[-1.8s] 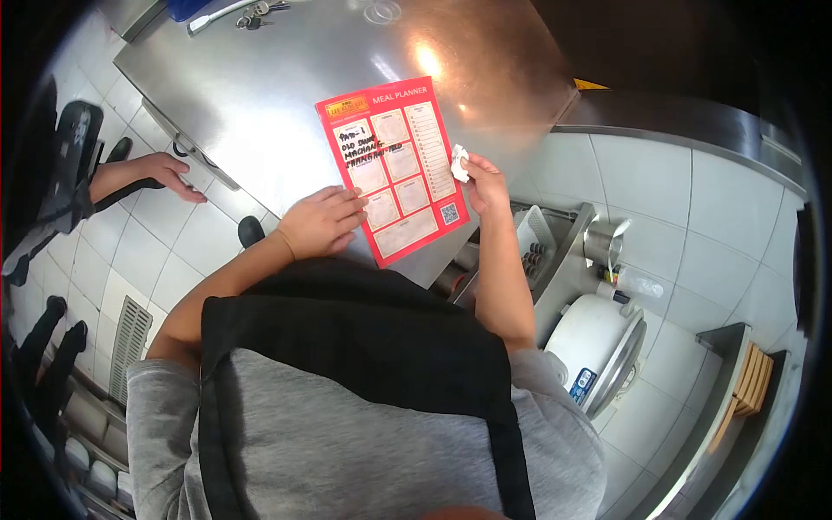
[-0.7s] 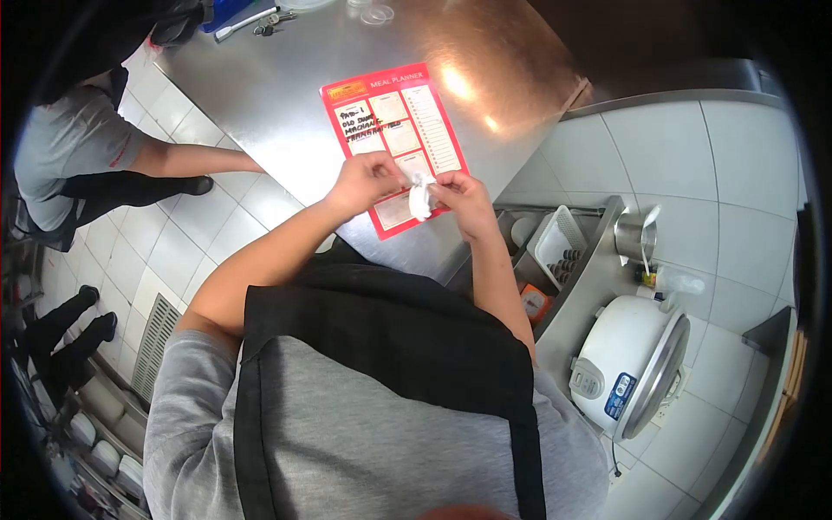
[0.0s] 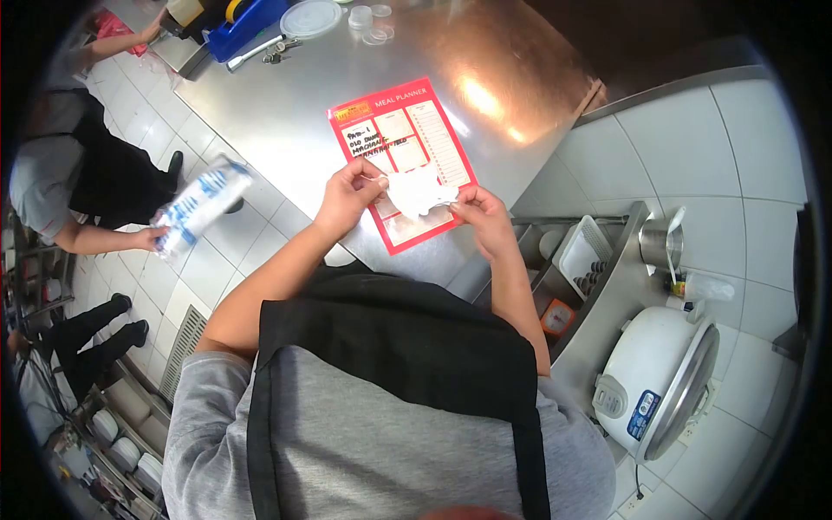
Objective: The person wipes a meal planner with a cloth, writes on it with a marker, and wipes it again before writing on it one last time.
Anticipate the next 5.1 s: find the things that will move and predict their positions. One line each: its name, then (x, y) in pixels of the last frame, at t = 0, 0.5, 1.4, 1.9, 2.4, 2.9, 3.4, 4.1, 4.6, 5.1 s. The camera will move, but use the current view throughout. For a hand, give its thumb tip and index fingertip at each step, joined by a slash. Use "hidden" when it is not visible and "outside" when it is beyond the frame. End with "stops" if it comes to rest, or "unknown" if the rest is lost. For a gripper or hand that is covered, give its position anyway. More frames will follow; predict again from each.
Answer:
crumpled white wiping cloth: (419, 192) (411, 194) (409, 210) (390, 219) (407, 232) (415, 215) (421, 191) (437, 106) (394, 171) (380, 149)
left hand: (385, 182)/(382, 182) (370, 212)/(366, 212) (386, 219)/(387, 214) (375, 195)/(373, 184) (406, 232)/(411, 223) (353, 232)/(370, 220) (371, 236)/(391, 226) stops
right hand: (454, 203)/(457, 200) (433, 196)/(435, 178) (429, 191)/(441, 187) (400, 221)/(405, 213) (414, 241)/(411, 219) (427, 216)/(420, 202) (437, 181)/(428, 177) (441, 125)/(435, 121) (407, 165)/(399, 158) (388, 145)/(386, 138)

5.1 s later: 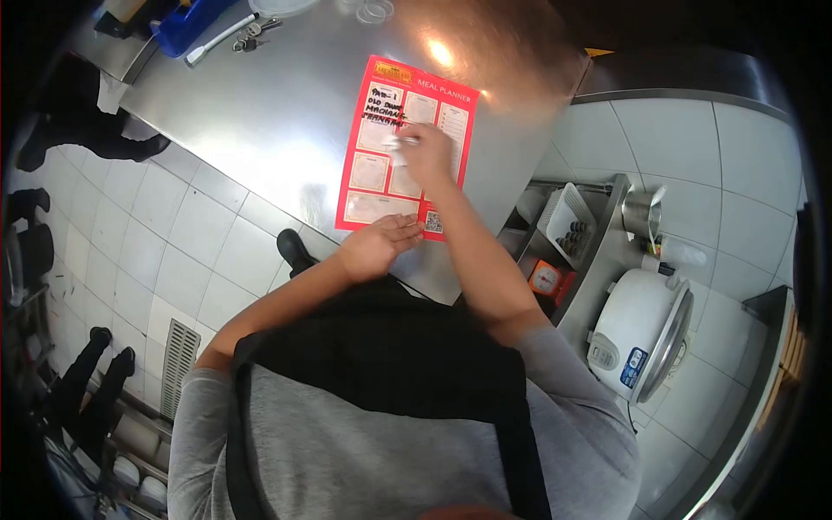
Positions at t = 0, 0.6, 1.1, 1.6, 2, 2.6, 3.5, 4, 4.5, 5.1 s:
crumpled white wiping cloth: (395, 147) (441, 154) (393, 179) (346, 197) (347, 207) (431, 199) (494, 143) (441, 121) (421, 82) (403, 87)
left hand: (393, 249)/(419, 234) (361, 245)/(377, 224) (336, 260)/(358, 237) (326, 268)/(348, 241) (322, 269)/(348, 243) (323, 271)/(349, 245) (331, 257)/(350, 239) (407, 229)/(431, 214) stops
right hand: (404, 143)/(401, 135) (432, 159)/(430, 152) (407, 180)/(401, 175) (363, 196)/(358, 193) (373, 204)/(368, 201) (429, 197)/(427, 191) (497, 142)/(496, 139) (448, 130)/(443, 126) (432, 91)/(422, 87) (418, 87)/(411, 82)

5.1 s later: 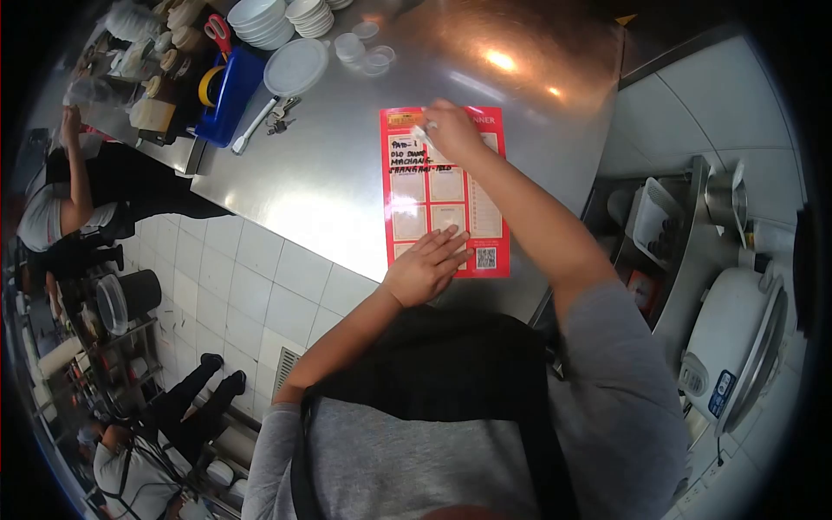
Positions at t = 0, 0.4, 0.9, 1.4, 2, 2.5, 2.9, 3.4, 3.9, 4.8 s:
crumpled white wiping cloth: (421, 131) (384, 111) (392, 113) (417, 108) (508, 194) (460, 279) (460, 281) (447, 296) (445, 287) (484, 237)
left hand: (453, 268)/(471, 251) (456, 267)/(474, 248) (456, 267)/(472, 248) (459, 267)/(473, 247) (450, 249)/(452, 221) (449, 276)/(448, 259) (437, 278)/(432, 264) (452, 303)/(452, 284) (439, 282)/(438, 264) (456, 266)/(464, 248)
right hand: (436, 127)/(427, 124) (403, 108)/(397, 107) (411, 108)/(407, 112) (432, 112)/(430, 113) (518, 177)/(503, 173) (472, 272)/(465, 272) (469, 276)/(474, 259) (454, 282)/(455, 278) (458, 301)/(458, 298) (494, 231)/(486, 223)

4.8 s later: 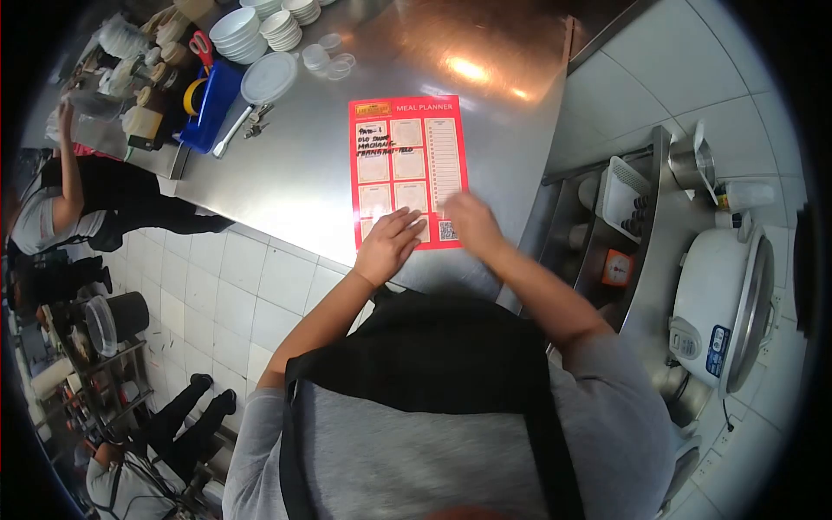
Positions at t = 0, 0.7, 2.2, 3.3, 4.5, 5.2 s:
crumpled white wiping cloth: (443, 212) (455, 122) (398, 139) (494, 105) (433, 163) (457, 192)
left hand: (418, 241)/(424, 222) (421, 248)/(421, 219) (420, 247)/(420, 218) (420, 250)/(424, 220) (403, 258)/(413, 244) (370, 267)/(373, 249)
right hand: (452, 206)/(444, 199) (457, 125)/(458, 125) (402, 133)/(396, 133) (494, 105)/(485, 100) (439, 167)/(434, 165) (450, 198)/(442, 196)

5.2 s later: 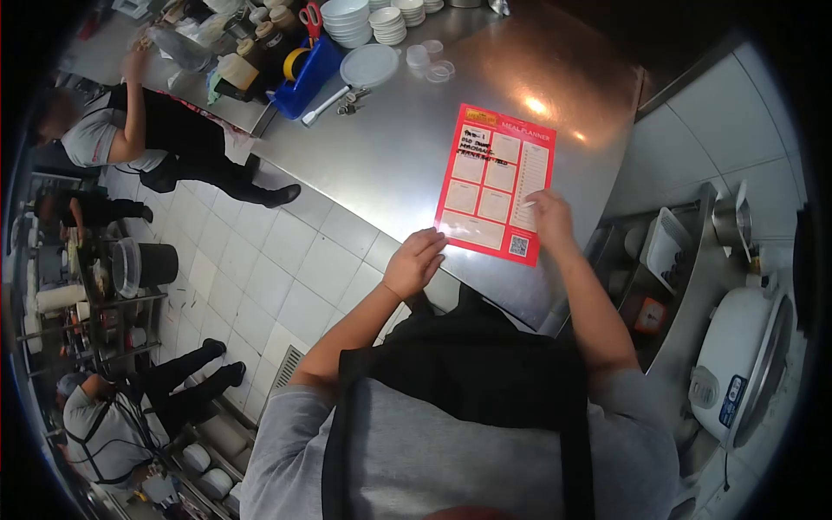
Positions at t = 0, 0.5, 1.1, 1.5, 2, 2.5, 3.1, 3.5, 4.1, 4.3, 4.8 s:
crumpled white wiping cloth: (533, 207) (452, 179) (530, 241) (455, 223) (442, 173) (439, 175) (514, 203) (529, 122) (506, 189) (440, 232) (330, 214)
left hand: (443, 258)/(450, 241) (434, 268)/(442, 242) (436, 265)/(444, 243) (439, 264)/(445, 245) (461, 258)/(470, 243) (461, 247)/(470, 238) (479, 241)/(488, 223) (484, 241)/(494, 220) (394, 233)/(397, 204) (346, 302)/(344, 281) (285, 347)/(288, 341)
right hand: (526, 211)/(519, 207) (453, 180)/(450, 183) (529, 240)/(521, 240) (473, 236)/(465, 233) (456, 187)/(451, 185) (457, 180)/(450, 178) (520, 208)/(513, 206) (527, 124)/(525, 124) (513, 197)/(507, 179) (445, 236)/(439, 221) (324, 213)/(326, 209)

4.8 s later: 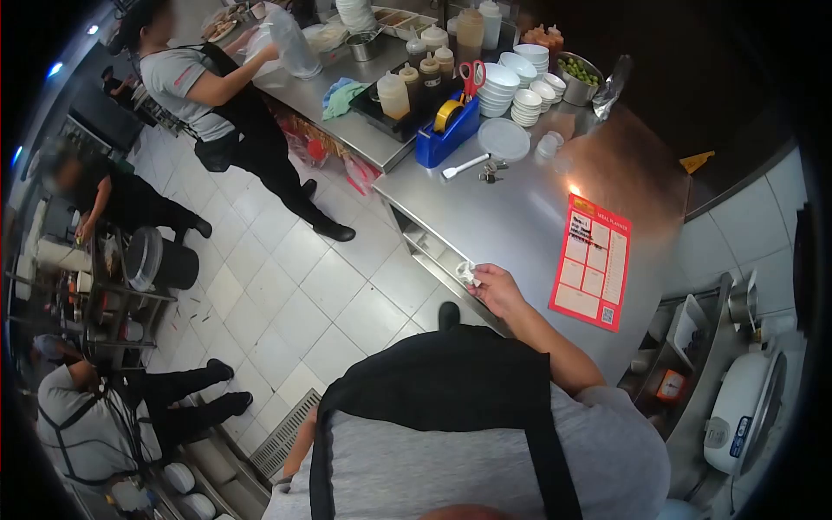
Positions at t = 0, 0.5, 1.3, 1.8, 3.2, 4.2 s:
crumpled white wiping cloth: (467, 274) (462, 152) stops
white marker with eraser cap: (467, 165) (459, 170) (404, 180) (441, 353) (612, 311) (623, 291)
left hand: (349, 396)/(350, 389) (340, 300)/(339, 292) (384, 176)/(389, 165) (429, 343)/(433, 338) (603, 309)/(602, 309) (597, 295)/(599, 291)
right hand: (471, 273)/(471, 270) (475, 155)/(473, 155) (396, 178)/(399, 168) (432, 356)/(440, 350) (629, 305)/(622, 300) (618, 270)/(619, 265)

